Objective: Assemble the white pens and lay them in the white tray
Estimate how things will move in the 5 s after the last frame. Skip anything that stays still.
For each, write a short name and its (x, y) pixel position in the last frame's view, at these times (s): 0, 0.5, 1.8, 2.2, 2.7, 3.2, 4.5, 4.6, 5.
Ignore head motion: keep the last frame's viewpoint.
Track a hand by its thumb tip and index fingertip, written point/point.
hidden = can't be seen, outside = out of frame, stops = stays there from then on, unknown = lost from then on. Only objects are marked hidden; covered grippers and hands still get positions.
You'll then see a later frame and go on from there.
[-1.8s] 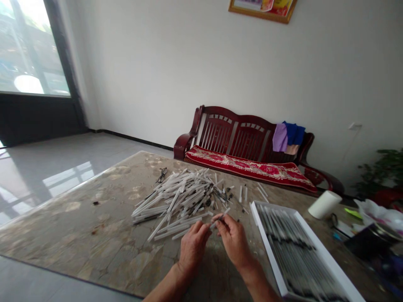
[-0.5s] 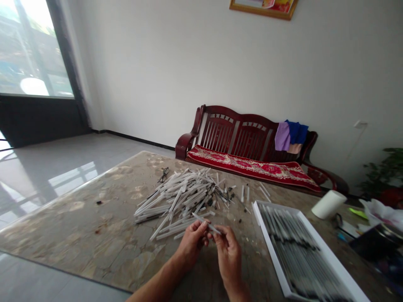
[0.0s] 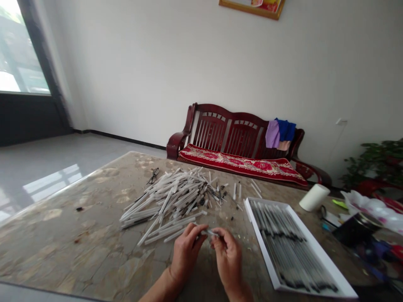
translucent white pen barrel: (204, 232) (201, 228) (203, 230) (202, 230) (203, 230) (205, 232) (206, 238) (207, 236) (212, 225)
black pen tip: hidden hidden (219, 229) (222, 228) (219, 230) (221, 232) (220, 241) (221, 240) (226, 234)
left hand: (204, 235)/(207, 230) (203, 230)/(204, 228) (205, 231)/(206, 230) (205, 231)/(205, 230) (205, 232)/(207, 230) (206, 234)/(208, 233) (207, 238)/(211, 239) (208, 237)/(211, 239) (199, 228)/(202, 229)
right hand: (213, 236)/(210, 234) (234, 219)/(229, 219) (218, 228)/(218, 226) (223, 228)/(221, 228) (220, 230)/(219, 229) (222, 233)/(219, 232) (220, 234)/(218, 242) (219, 237)/(217, 239) (228, 237)/(224, 234)

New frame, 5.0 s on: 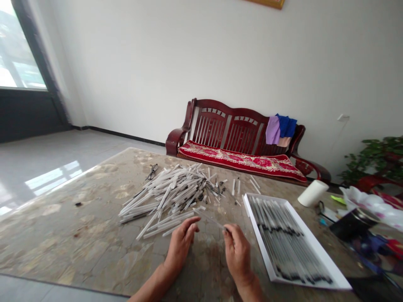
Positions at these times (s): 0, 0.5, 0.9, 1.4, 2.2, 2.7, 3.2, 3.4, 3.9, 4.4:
translucent white pen barrel: (210, 220) (200, 226) (200, 226) (210, 221) (193, 217) (189, 216) (186, 215) (188, 214) (190, 214) (197, 220)
black pen tip: (224, 229) (213, 231) hidden hidden hidden hidden hidden hidden hidden hidden
clear pen cap: hidden hidden hidden hidden hidden hidden (210, 209) (205, 214) (204, 215) (207, 221)
left hand: (197, 223)/(201, 224) (196, 218)/(197, 222) (196, 218)/(197, 222) (199, 224)/(197, 221) (194, 213)/(195, 219) (189, 212)/(190, 218) (186, 211)/(188, 217) (186, 211)/(189, 218) (189, 213)/(190, 218) (194, 216)/(195, 219)
right hand: (226, 231)/(222, 229) (212, 232)/(210, 235) (210, 231)/(209, 238) (218, 225)/(218, 241) (239, 204)/(234, 205) (219, 205)/(216, 204) (211, 210)/(206, 208) (211, 218)/(205, 214) (210, 218)/(204, 215) (208, 222)/(203, 222)

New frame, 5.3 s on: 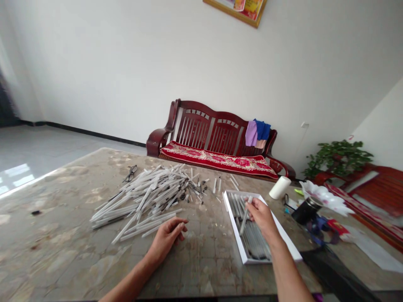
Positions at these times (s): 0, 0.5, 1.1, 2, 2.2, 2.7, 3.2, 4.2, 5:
translucent white pen barrel: (245, 217) (244, 230) hidden hidden hidden hidden hidden hidden hidden
thin black ink refill: hidden hidden hidden hidden hidden (198, 210) (194, 220) hidden hidden
black pen tip: hidden hidden hidden hidden hidden hidden hidden (201, 199) (193, 211)
left hand: (185, 223)/(187, 223) (189, 231)/(190, 241) (185, 225)/(189, 233) (174, 212)/(174, 214) (172, 211)/(173, 215) (166, 209)/(169, 217) (167, 210)/(169, 218) (172, 210)/(173, 215) (173, 211)/(172, 214)
right hand: (244, 202)/(244, 204) (241, 224)/(242, 224) (180, 212)/(182, 205) (201, 197)/(200, 196) (204, 196)/(203, 196) (210, 218)/(205, 217) (208, 223)/(201, 224) (198, 200)/(199, 198) (190, 212)/(191, 212)

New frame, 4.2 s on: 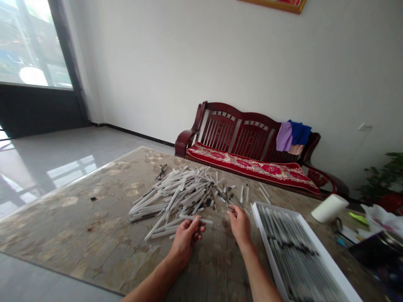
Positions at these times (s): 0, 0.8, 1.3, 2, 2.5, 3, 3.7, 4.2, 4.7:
translucent white pen barrel: (196, 219) (196, 219) (197, 221) (199, 223) (200, 226) (201, 227) (202, 225) (201, 226) (213, 226)
black pen tip: (229, 208) (221, 222) (216, 224) (216, 227) hidden hidden hidden hidden hidden
left hand: (201, 218)/(200, 222) (201, 219)/(200, 221) (203, 221)/(200, 221) (204, 223)/(201, 223) (207, 226)/(204, 227) (209, 227)/(205, 227) (208, 226)/(205, 227) (209, 227)/(206, 228) (209, 230)/(207, 233)
right hand: (226, 209)/(226, 207) (219, 223)/(219, 222) (215, 224)/(216, 223) (215, 225)/(213, 229) (217, 228)/(215, 240) (220, 227)/(216, 242) (218, 229)/(216, 241) (220, 228)/(216, 245) (227, 226)/(226, 243)

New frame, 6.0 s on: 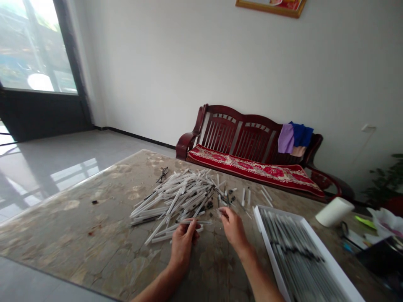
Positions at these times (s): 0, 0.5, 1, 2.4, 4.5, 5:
translucent white pen barrel: (196, 221) (198, 223) (199, 225) (281, 225) hidden hidden
clear pen cap: (221, 212) (216, 224) (212, 227) hidden hidden hidden
translucent white pen barrel: hidden hidden hidden hidden (196, 197) (182, 206)
thin black ink refill: hidden hidden hidden hidden (222, 214) (207, 219)
left hand: (198, 220)/(198, 225) (198, 220)/(198, 225) (200, 223)/(199, 226) (214, 242)/(217, 240) (199, 207)/(198, 205) (191, 205)/(188, 208)
right hand: (222, 215)/(218, 212) (221, 227)/(213, 224) (216, 228)/(211, 227) (279, 216)/(280, 221) (231, 224)/(228, 223) (223, 229)/(219, 230)

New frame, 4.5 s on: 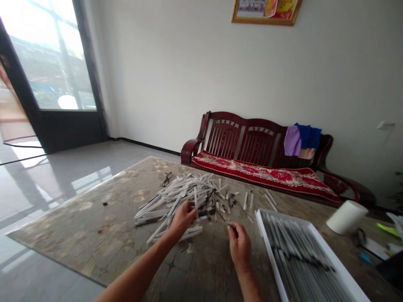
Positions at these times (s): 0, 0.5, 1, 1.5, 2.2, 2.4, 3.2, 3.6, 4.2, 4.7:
translucent white pen barrel: (196, 200) (181, 207) (192, 218) (195, 230) (191, 223) (192, 223) (192, 223) (195, 224) (197, 227) (199, 229)
thin black ink refill: (222, 216) (206, 221) hidden hidden hidden hidden hidden hidden hidden hidden
black pen tip: hidden hidden hidden hidden (213, 216) (216, 222) (214, 227) (211, 227) (212, 232) hidden
left hand: (199, 209)/(198, 207) (190, 207)/(188, 209) (201, 221)/(199, 222) (205, 228)/(204, 232) (198, 222)/(196, 223) (199, 222)/(197, 223) (199, 221)/(198, 222) (201, 223)/(199, 225) (201, 226)/(199, 227) (203, 227)/(200, 228)
right hand: (230, 226)/(228, 225) (221, 231)/(218, 232) (217, 233)/(215, 230) (213, 233)/(212, 234) (212, 219)/(210, 219) (213, 222)/(214, 222) (213, 228)/(214, 226) (211, 229)/(211, 228) (211, 229)/(210, 233) (212, 233)/(210, 238)

